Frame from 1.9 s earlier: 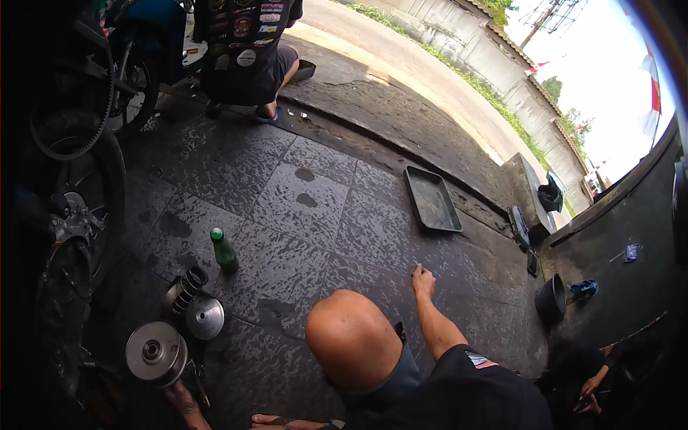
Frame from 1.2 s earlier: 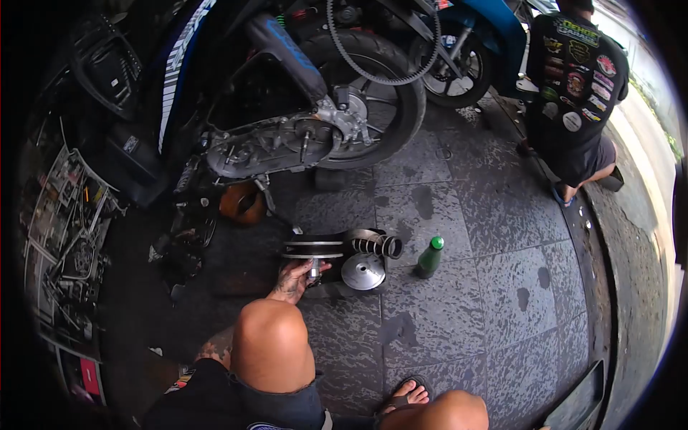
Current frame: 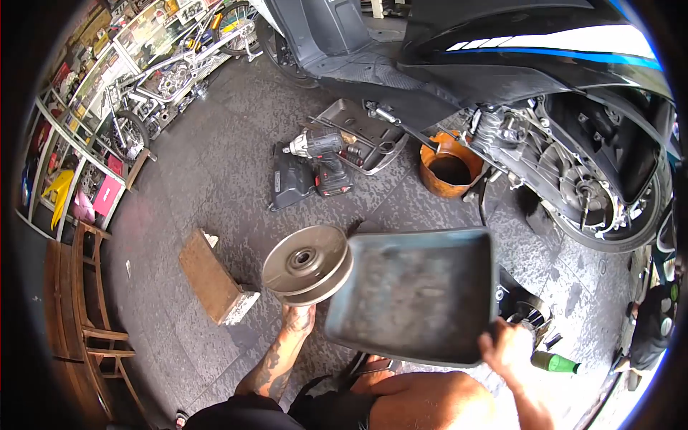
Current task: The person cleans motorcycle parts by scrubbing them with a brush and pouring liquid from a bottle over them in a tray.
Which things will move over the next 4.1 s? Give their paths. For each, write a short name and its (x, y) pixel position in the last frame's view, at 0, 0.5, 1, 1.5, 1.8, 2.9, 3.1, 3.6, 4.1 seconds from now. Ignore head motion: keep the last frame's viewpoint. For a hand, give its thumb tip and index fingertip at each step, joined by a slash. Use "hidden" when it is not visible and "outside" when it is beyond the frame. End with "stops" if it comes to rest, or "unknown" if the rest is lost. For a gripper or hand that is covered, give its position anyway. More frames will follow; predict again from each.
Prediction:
steel driven pulley assembly: (306, 264) (297, 270) (296, 249) (304, 224) (306, 223) stops
dark green rectangular tray: (411, 296) (325, 289) (321, 276) stops
left hand: (310, 294)/(301, 266) (302, 296)/(295, 286) (309, 278)/(304, 271) (309, 248)/(303, 243) (308, 242)/(301, 239) (354, 285)/(346, 267) (414, 272)/(416, 253) (528, 331)/(541, 308) (527, 353)/(542, 338)
right hand: (486, 340)/(500, 322) (357, 343)/(372, 336) (361, 344)/(367, 333) (370, 343)/(373, 331) (369, 343)/(371, 333) (452, 327)/(461, 311) (460, 318)/(474, 295) (473, 314)/(487, 302) (464, 316)/(477, 307)

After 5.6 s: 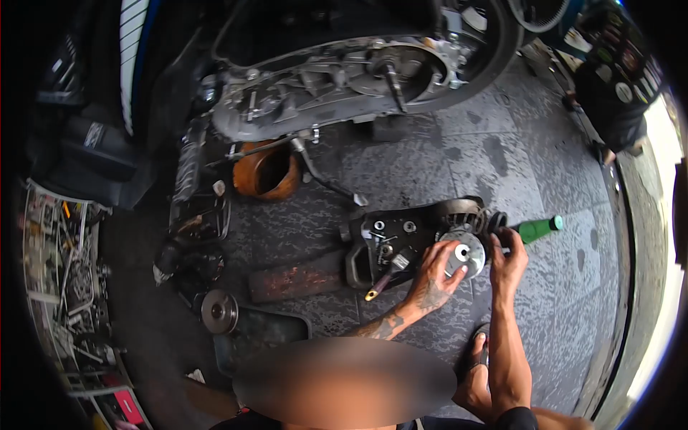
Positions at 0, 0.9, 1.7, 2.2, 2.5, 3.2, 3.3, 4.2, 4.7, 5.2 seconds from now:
coil spring with black collar: (478, 221) (464, 212) (469, 213) (463, 222) (414, 236) (373, 280) (372, 276) (388, 245) (365, 234) (365, 238)
left hand: (463, 267)/(458, 240) (454, 245)/(437, 201) (437, 224)/(439, 198) (422, 220)/(421, 194) (433, 271)/(425, 208) (389, 302)/(410, 270) (391, 300)/(413, 263) (395, 241)/(405, 216) (378, 242)/(366, 206) (380, 247)/(366, 213)
right hand: (494, 237)/(502, 231) (482, 216)/(483, 209) (490, 217)/(496, 207) (489, 230)/(496, 225) (429, 252)/(437, 235) (446, 270)/(414, 263) (445, 273)/(415, 262) (425, 291)/(411, 259) (410, 294)/(415, 262) (408, 305)/(415, 269)

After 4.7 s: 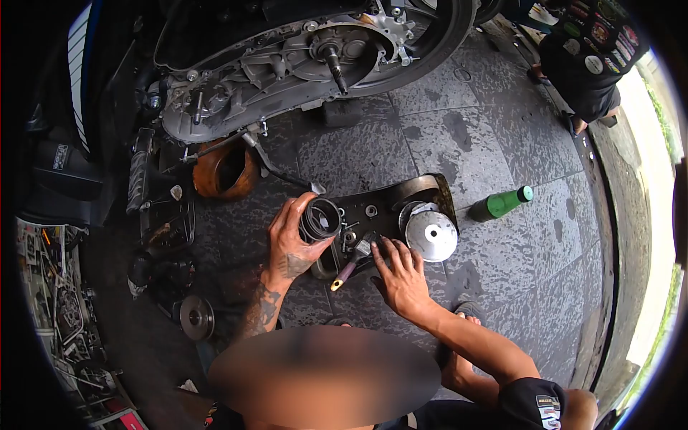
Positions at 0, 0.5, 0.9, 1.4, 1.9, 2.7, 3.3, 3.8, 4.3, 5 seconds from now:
coil spring with black collar: (319, 221) (320, 226) (313, 227) (315, 230) (328, 233) (317, 240) (371, 223) stops
paintbrush with yellow-tipped handle: (351, 264) (351, 264) (351, 264) (351, 264) (351, 264) (383, 221) (401, 206) (395, 205) (391, 191) (388, 192)
left hand: (332, 228)/(313, 192) (336, 233)/(316, 200) (330, 234)/(308, 200) (334, 235)/(310, 202) (339, 246)/(332, 209) (329, 228)/(324, 204) (388, 236)/(373, 211) (386, 233)/(368, 215) (389, 234)/(363, 212) (388, 234)/(360, 214)

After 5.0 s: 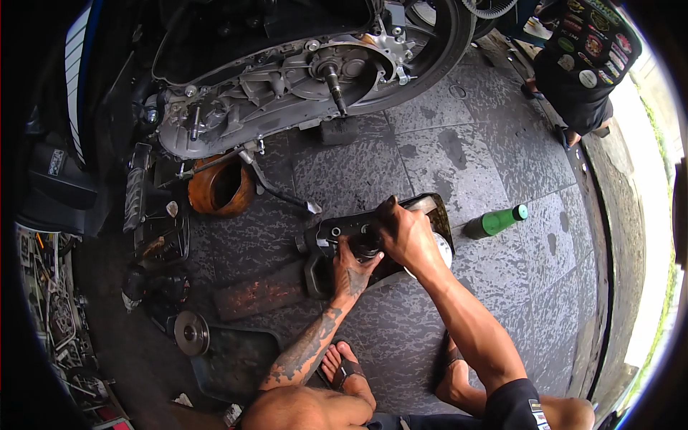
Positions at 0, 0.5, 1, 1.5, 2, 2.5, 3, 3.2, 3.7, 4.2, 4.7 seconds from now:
paintbrush with yellow-tipped handle: (386, 214) (392, 224) (370, 217) (394, 215) (393, 209) (394, 201) (395, 206) (398, 205) (384, 217) (386, 211) (383, 210)
left hand: (385, 254)/(356, 233) (376, 245)/(348, 229) (381, 249)/(351, 232) (384, 251)/(362, 233) (381, 250)/(355, 232) (377, 250)/(356, 234) (392, 249)/(363, 229) (390, 251)/(370, 230) (374, 253)/(360, 233) (374, 254)/(353, 233) (374, 255)/(363, 234)
right hand: (381, 226)/(383, 211) (387, 231)/(391, 215) (372, 230)/(374, 216) (387, 225)/(393, 216) (391, 219)/(393, 204) (387, 214)/(389, 203) (393, 214)/(396, 205) (394, 213)/(398, 205) (382, 222)/(384, 215) (381, 220)/(385, 208) (379, 225)/(376, 219)

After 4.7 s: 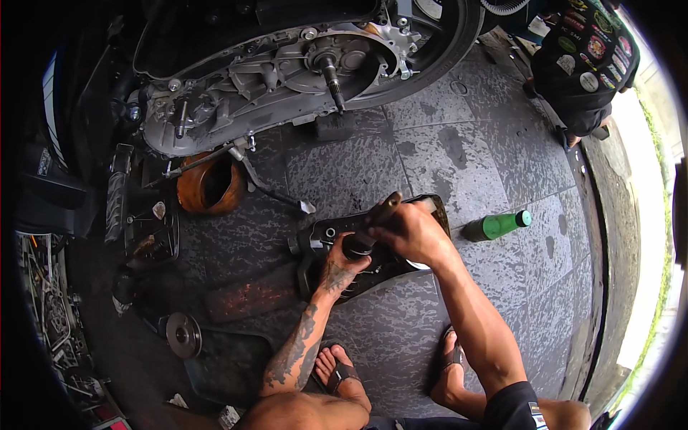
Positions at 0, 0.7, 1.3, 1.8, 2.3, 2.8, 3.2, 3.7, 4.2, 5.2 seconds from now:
coil spring with black collar: (357, 248) (355, 254) (353, 261) (365, 246) (353, 245) (363, 244) (367, 244) (364, 250) (365, 248) (366, 262)
paintbrush with yellow-tipped handle: (382, 214) (389, 215) (395, 216) (385, 213) (378, 224) (378, 217) (393, 210) (382, 229) (395, 219) (400, 220)
left hand: (370, 258)/(359, 236) (373, 259)/(365, 235) (367, 253)/(367, 235) (379, 257)/(358, 236) (367, 248)/(338, 226) (380, 252)/(355, 229) (382, 256)/(359, 233) (378, 258)/(363, 236) (379, 259)/(363, 235) (375, 259)/(376, 243)
right hand: (377, 230)/(374, 223) (384, 223)/(384, 217) (387, 226)/(387, 216) (382, 224)/(384, 217) (377, 237)/(379, 224) (374, 222)/(378, 217) (388, 220)/(390, 213) (380, 238)/(382, 230) (389, 227)/(391, 220) (395, 232)/(393, 223)

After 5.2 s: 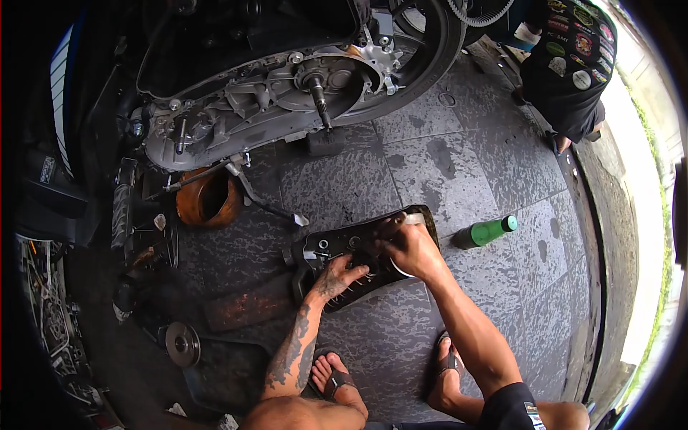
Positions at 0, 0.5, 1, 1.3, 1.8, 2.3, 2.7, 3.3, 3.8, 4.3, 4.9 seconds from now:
coil spring with black collar: (358, 271) (353, 274) (345, 270) (344, 269) (362, 258) (362, 255) (359, 254) (350, 251) (346, 264) (347, 265) (345, 256)
paintbrush with yellow-tipped handle: (387, 230) (388, 236) (368, 252) (386, 233) (384, 226) (376, 234) (375, 227) (371, 237) (396, 242) (385, 243) (378, 255)
left hand: (366, 268)/(367, 253) (345, 233)/(350, 249) (334, 237)/(343, 240) (319, 249)/(335, 240) (383, 266)/(359, 235) (378, 262)/(358, 243) (375, 262)/(353, 242) (368, 254)/(343, 240) (320, 237)/(334, 234) (337, 235)/(338, 234) (345, 244)/(336, 231)
right hand: (382, 241)/(381, 233) (379, 244)/(377, 238) (368, 254)/(372, 249) (375, 246)/(377, 230) (380, 238)/(378, 228) (374, 243)/(374, 233) (371, 235)/(373, 226) (371, 243)/(370, 235) (384, 243)/(386, 236) (378, 251)/(379, 242) (378, 257)/(377, 247)

